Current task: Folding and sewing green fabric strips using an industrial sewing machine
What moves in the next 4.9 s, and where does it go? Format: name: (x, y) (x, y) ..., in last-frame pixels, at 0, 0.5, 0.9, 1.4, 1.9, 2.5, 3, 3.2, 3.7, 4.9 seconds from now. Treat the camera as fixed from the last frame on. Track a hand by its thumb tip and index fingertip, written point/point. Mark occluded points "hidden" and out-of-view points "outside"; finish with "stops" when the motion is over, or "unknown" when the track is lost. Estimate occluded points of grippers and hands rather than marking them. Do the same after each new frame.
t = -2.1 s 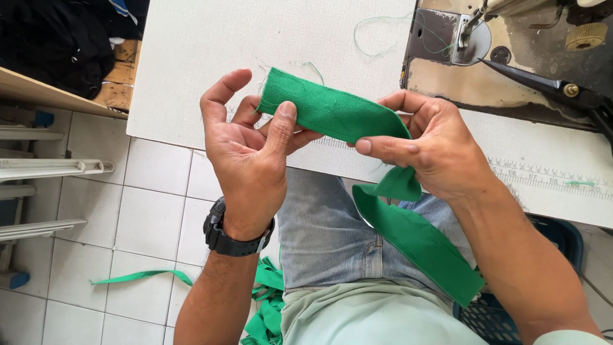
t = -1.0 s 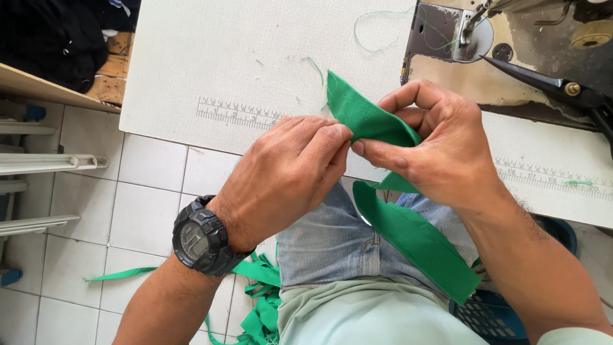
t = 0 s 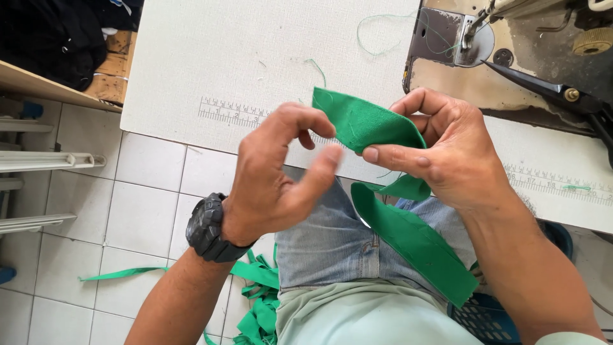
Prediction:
green fabric strip: (404, 188) (415, 197) (411, 190) (407, 200) (424, 193) (422, 188) (388, 187) (391, 190) (381, 187) (386, 203)
left hand: (334, 148)/(328, 131) (272, 101)/(270, 105) (351, 155)/(346, 147) (357, 170)/(363, 166) (264, 102)/(245, 76) (336, 118)/(298, 88) (339, 105)/(304, 71) (364, 119)/(313, 36) (355, 110)/(338, 76) (367, 137)/(357, 103)
right hand: (366, 158)/(394, 127) (386, 180)/(419, 144) (378, 164)/(410, 138) (371, 181)/(395, 148) (403, 170)/(424, 128) (394, 155)/(418, 129) (384, 127)/(390, 121) (387, 140)/(380, 152) (392, 115)/(371, 143) (381, 123)/(385, 123)

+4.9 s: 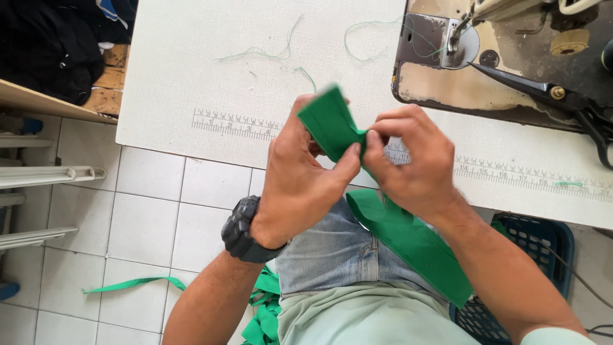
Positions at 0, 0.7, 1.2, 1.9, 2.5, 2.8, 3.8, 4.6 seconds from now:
green fabric strip: (378, 209) (376, 205) (381, 163) (392, 197) (389, 199) (389, 199) (388, 205) (379, 203)
left hand: (357, 144)/(345, 112) (343, 124)/(328, 93) (336, 129)/(331, 148) (329, 138)/(309, 122) (353, 163)/(356, 153) (353, 153)/(351, 156) (252, 77)/(249, 92) (339, 141)/(331, 146)
right hand: (371, 130)/(375, 130) (382, 146)/(375, 146) (360, 158)/(358, 166) (371, 155)/(376, 104) (366, 160)/(377, 104) (365, 155)/(372, 108) (371, 165)/(387, 122) (363, 163)/(379, 130)

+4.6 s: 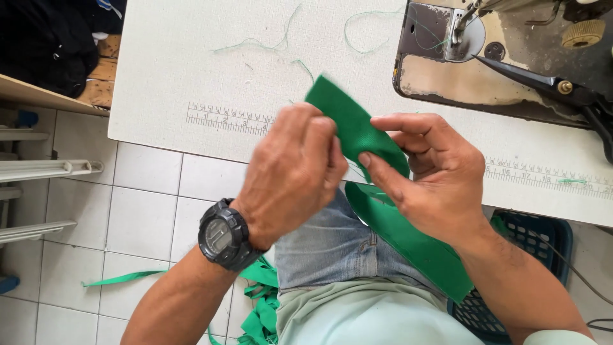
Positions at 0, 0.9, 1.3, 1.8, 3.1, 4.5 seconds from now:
green fabric strip: (378, 201) (378, 204) (399, 199) (389, 197) (390, 202) (379, 187)
left hand: (338, 137)/(329, 142) (340, 145)/(341, 147) (317, 196)/(324, 192) (364, 147)/(366, 128) (369, 154)/(360, 149) (369, 160)/(378, 140)
right hand: (362, 160)/(379, 125) (364, 155)/(386, 120) (381, 137)/(397, 104) (380, 149)/(396, 112) (380, 155)/(394, 113) (384, 157)/(382, 135)

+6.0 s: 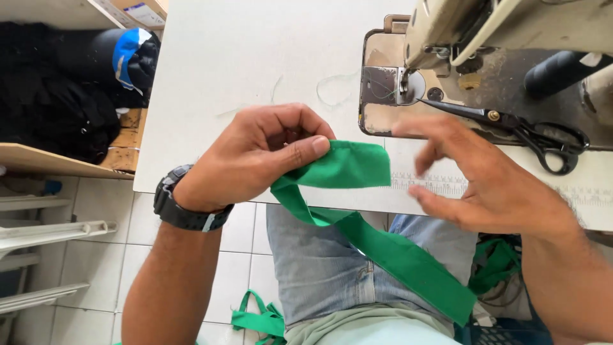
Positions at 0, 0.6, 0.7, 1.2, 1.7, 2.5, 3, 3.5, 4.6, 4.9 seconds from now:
green fabric strip: (324, 217) (363, 216) (360, 214) (361, 215) (365, 221) (359, 213) (349, 213) stops
left hand: (325, 144)/(334, 148) (364, 167)/(363, 165) (346, 168)/(354, 171) (347, 180)/(353, 184) (363, 167)/(372, 162) (351, 174)/(359, 161) (357, 175)/(354, 143) (360, 173)/(363, 181) stops
right hand: (413, 191)/(395, 134) (406, 170)/(397, 154) (398, 174)/(403, 170) (369, 176)/(361, 149) (376, 164)/(376, 167) (376, 166)/(375, 160) (391, 161)/(391, 140) (391, 152)/(400, 127) (413, 155)/(449, 138) (391, 175)/(395, 150)

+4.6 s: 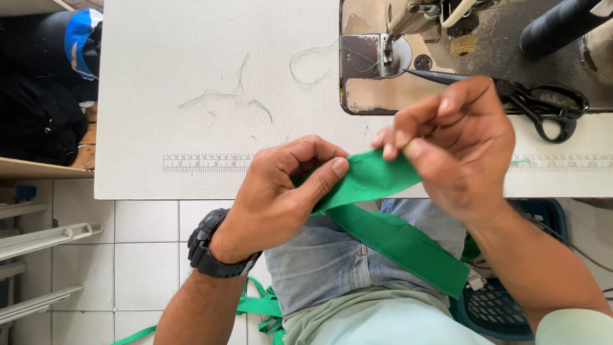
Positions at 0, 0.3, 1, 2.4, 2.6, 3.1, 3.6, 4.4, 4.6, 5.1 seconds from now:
green fabric strip: (337, 207) (337, 209) (343, 214) (362, 215) (344, 208) (340, 207) (347, 212) (365, 222) (356, 218) (357, 224)
left hand: (346, 164)/(347, 174) (345, 165)/(347, 173) (347, 165)/(345, 169) (361, 189)/(347, 203) (340, 164)/(346, 172) (327, 171)/(330, 176) (351, 178)/(341, 162) (338, 183)/(346, 184) (333, 181)/(340, 178) (330, 191)/(328, 197)
right hand: (404, 138)/(445, 116) (380, 164)/(384, 136) (383, 168)/(380, 172) (390, 193)/(385, 202) (418, 234)/(413, 233) (403, 146)/(376, 131) (376, 163)/(370, 155) (360, 174)/(358, 156) (362, 176)/(357, 147) (356, 177)/(342, 162)

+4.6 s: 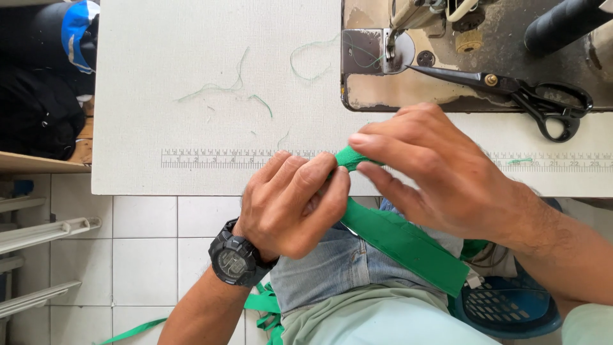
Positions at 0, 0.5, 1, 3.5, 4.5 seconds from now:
green fabric strip: (358, 216) (359, 222) (346, 213) (351, 271) (266, 291)
left hand: (335, 178)/(342, 175) (332, 188)/(330, 194) (330, 176)/(338, 164) (378, 207)/(392, 205) (235, 262)/(246, 267)
right hand: (364, 173)/(360, 144) (358, 174)/(344, 158) (392, 141)/(410, 96) (520, 169)/(486, 133) (242, 267)/(256, 259)

